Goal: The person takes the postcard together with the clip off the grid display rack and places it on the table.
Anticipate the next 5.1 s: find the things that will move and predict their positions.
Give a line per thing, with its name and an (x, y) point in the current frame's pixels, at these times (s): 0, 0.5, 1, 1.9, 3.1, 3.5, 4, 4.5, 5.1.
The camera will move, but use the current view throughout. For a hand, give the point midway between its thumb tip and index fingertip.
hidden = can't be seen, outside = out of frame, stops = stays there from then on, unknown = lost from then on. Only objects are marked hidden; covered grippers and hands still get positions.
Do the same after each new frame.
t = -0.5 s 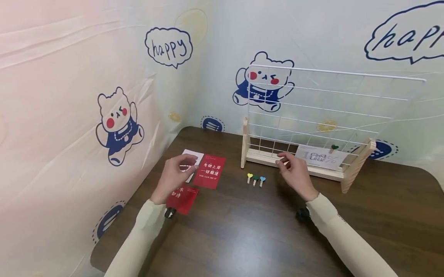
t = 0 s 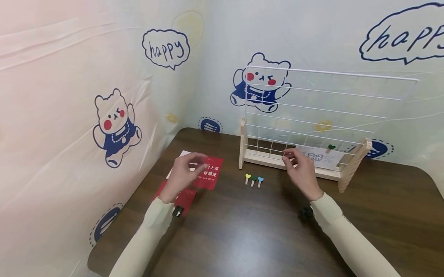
left hand: (200, 163) (209, 162) (221, 163) (235, 161) (258, 154) (263, 155) (268, 155) (274, 154) (282, 153)
right hand: (278, 155) (285, 151) (294, 148) (305, 146) (315, 144) (318, 144) (321, 144) (324, 145) (326, 145)

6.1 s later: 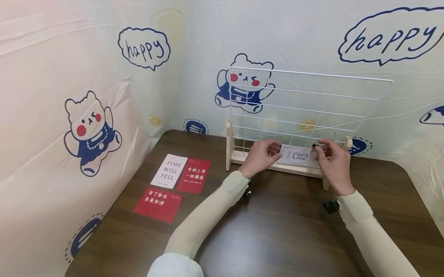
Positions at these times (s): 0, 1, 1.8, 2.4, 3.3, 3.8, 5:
white Good Luck postcard: (300, 156) (299, 156) (300, 156) (300, 156) (298, 156) (298, 156) (284, 157)
left hand: (276, 150) (279, 150) (279, 150) (279, 149) (278, 148) (278, 148) (262, 147)

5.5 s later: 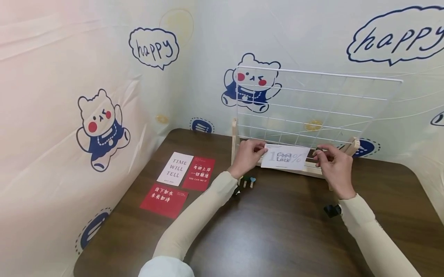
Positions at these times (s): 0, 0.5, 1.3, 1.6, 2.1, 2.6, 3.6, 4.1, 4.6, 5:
white Good Luck postcard: (284, 157) (279, 156) (270, 160) (265, 161) (257, 161) (251, 164) (242, 171) (237, 176) (234, 181) (232, 186)
wooden clip with dark green heart: (316, 153) (315, 153) (310, 156) (307, 157) (304, 157) (301, 159) (292, 163) (291, 164) stops
left hand: (262, 147) (256, 147) (247, 150) (242, 150) (234, 150) (226, 154) (218, 161) (213, 166) (211, 169) (208, 174)
right hand: (311, 149) (310, 150) (306, 152) (304, 153) (300, 153) (296, 156) (289, 160) (287, 161) stops

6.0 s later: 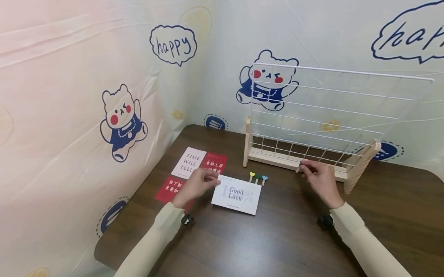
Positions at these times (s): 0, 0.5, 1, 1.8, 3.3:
white Good Luck postcard: (236, 195) (231, 201) (228, 205) (222, 209) (218, 208)
wooden clip with dark green heart: (299, 168) (294, 171) (289, 173) (281, 176) (273, 182)
left hand: (214, 181) (211, 186) (206, 191) (201, 196) (197, 195)
right hand: (295, 165) (290, 168) (285, 170) (277, 174) (269, 179)

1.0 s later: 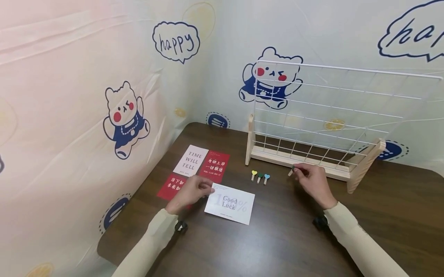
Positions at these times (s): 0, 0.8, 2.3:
white Good Luck postcard: (230, 203) (224, 207) (220, 206)
wooden clip with dark green heart: (291, 172) (283, 175) (275, 181)
left hand: (208, 189) (204, 194) (199, 193)
right hand: (288, 169) (279, 172) (272, 178)

